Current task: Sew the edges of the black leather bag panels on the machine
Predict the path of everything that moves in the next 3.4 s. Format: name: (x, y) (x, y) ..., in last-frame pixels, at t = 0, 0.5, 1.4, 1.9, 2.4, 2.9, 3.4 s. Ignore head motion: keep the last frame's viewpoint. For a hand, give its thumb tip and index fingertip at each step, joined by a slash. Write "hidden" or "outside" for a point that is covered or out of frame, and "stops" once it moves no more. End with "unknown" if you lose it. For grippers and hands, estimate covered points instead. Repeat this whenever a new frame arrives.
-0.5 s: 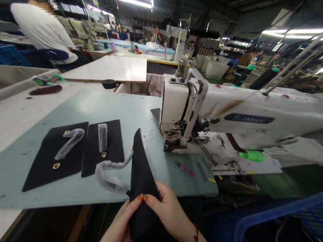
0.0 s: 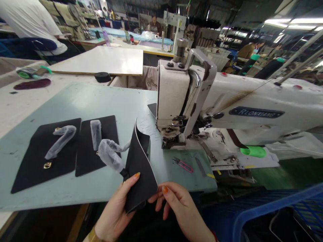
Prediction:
black leather panel with wrapped handle: (139, 168) (138, 159) (149, 142) (147, 140) (148, 139) (146, 137) (143, 130)
left hand: (140, 178)/(141, 176) (143, 166)/(143, 168) (156, 134)/(155, 136) (156, 141)/(156, 141) (156, 138)/(155, 140) (157, 137)/(157, 135) (154, 138)/(152, 139)
right hand: (164, 185)/(152, 192) (155, 175)/(152, 193) (164, 144)/(159, 158) (161, 145)/(158, 156) (162, 144)/(154, 155) (160, 142)/(150, 151) (159, 142)/(153, 155)

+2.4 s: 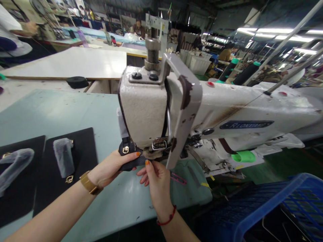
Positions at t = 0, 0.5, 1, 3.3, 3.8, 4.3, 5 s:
black leather panel with wrapped handle: (131, 155) (129, 152) (125, 144) (104, 179) (104, 179) (113, 171) (107, 187)
pink thread snips: (178, 178) (178, 178) (178, 178) (138, 159) (162, 172) (184, 185) (184, 185)
right hand: (148, 159)/(140, 173) (146, 157)/(135, 170) (145, 158)/(138, 174) (139, 163)/(142, 164) (182, 183)/(179, 175) (152, 170)/(149, 181) (151, 173)/(156, 187)

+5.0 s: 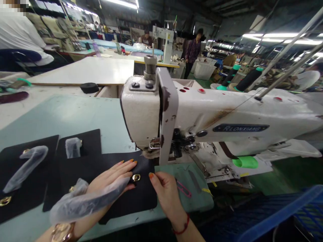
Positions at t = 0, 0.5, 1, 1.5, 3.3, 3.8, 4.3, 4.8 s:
black leather panel with wrapped handle: (108, 185) (107, 179) (105, 175) (104, 177) (105, 158) (109, 164) stops
left hand: (129, 184)/(132, 174) (133, 177)/(133, 159) (133, 174)/(132, 161) (131, 172)/(132, 155) unknown
right hand: (150, 174)/(154, 188) (151, 166)/(154, 179) (151, 180)/(147, 196) (152, 180)/(147, 198) (150, 157)/(148, 173) (150, 155)/(149, 172) (153, 173)/(148, 188) (149, 187)/(144, 202)

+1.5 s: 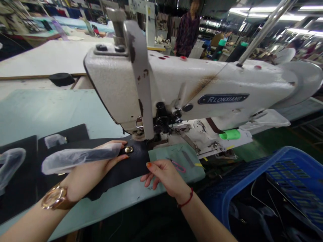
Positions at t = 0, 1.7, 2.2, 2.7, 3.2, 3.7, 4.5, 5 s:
black leather panel with wrapped handle: (98, 167) (96, 149) (102, 155) (103, 157) (102, 156) (103, 159) (122, 183) (117, 191)
right hand: (147, 161)/(145, 178) (143, 142)/(143, 158) (143, 140)/(144, 156) (148, 156)/(146, 170) (147, 170)/(145, 183) (147, 170)/(144, 183) (146, 149)/(137, 156) (140, 148)/(144, 161)

